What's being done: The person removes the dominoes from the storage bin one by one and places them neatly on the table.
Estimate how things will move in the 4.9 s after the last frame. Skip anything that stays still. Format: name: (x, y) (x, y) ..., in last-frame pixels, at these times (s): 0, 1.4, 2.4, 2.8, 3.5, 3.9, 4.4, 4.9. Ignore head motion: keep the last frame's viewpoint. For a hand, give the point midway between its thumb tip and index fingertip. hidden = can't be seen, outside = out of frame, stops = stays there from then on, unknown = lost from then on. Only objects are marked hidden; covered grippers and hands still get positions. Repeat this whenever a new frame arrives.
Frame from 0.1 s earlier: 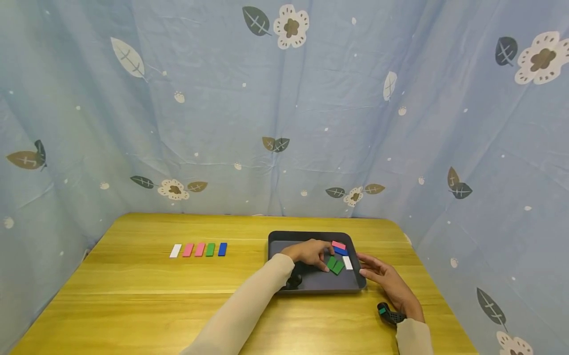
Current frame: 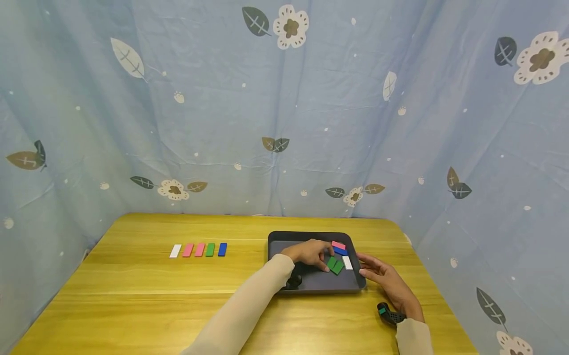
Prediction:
green domino: (332, 262) (305, 248) (267, 242) (249, 245) (217, 249) (200, 253) (185, 258) (171, 262)
left hand: (329, 264) (304, 250) (265, 244) (246, 246) (215, 251) (199, 254) (185, 260) (170, 263)

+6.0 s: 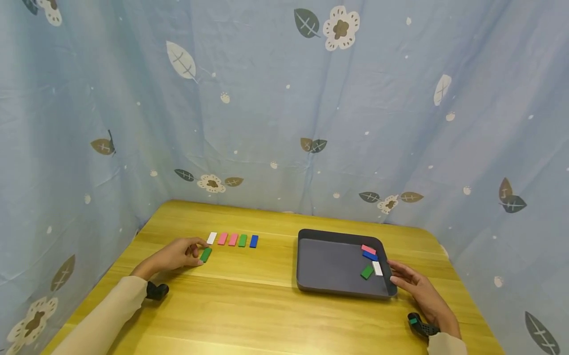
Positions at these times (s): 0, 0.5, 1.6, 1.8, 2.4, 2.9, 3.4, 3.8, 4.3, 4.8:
left hand: (203, 255) (208, 244) (280, 235) (293, 236) (331, 250) (357, 264) (368, 274) stops

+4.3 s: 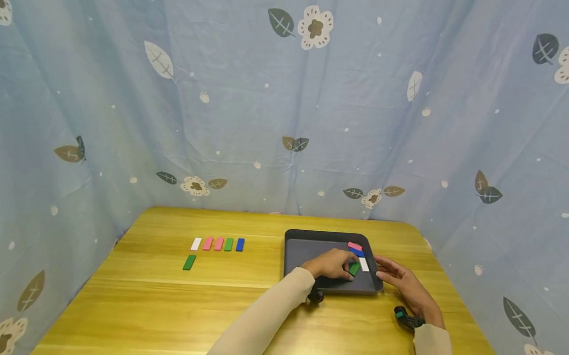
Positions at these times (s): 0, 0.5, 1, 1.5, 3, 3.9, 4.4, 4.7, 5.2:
green domino: (354, 269) (354, 270) (353, 273) (344, 261) (273, 244) (228, 252) (212, 258) (207, 260) (202, 260)
left hand: (354, 271) (353, 272) (351, 274) (343, 264) (270, 245) (226, 253) (209, 259) (204, 261) (200, 262)

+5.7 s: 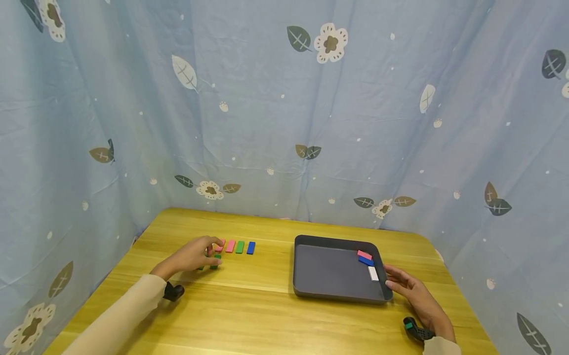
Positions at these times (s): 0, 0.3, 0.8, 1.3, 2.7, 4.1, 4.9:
left hand: (220, 254) (232, 247) (264, 238) (296, 234) (354, 247) (357, 260) (365, 267)

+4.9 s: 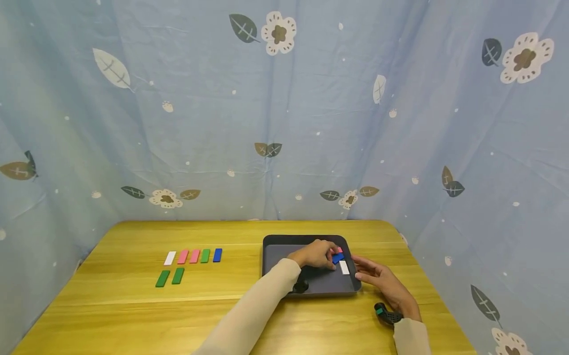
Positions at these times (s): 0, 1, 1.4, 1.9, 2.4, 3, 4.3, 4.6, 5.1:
white domino: (344, 267) (344, 267) (344, 267) (341, 266) (338, 259) (325, 252) (276, 242) (260, 244) (237, 248)
left hand: (335, 262) (341, 269) (341, 270) (339, 270) (335, 261) (323, 255) (273, 244) (257, 247) (234, 250)

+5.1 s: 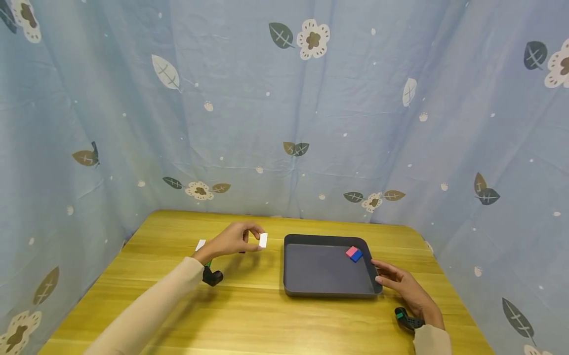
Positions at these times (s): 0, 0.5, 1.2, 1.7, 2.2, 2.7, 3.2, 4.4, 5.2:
white domino: (263, 240) (244, 247) (223, 255) (218, 258) (216, 260) stops
left hand: (261, 242) (241, 249) (220, 256) (215, 260) (214, 261) (215, 264) (224, 251) (298, 236) (337, 242)

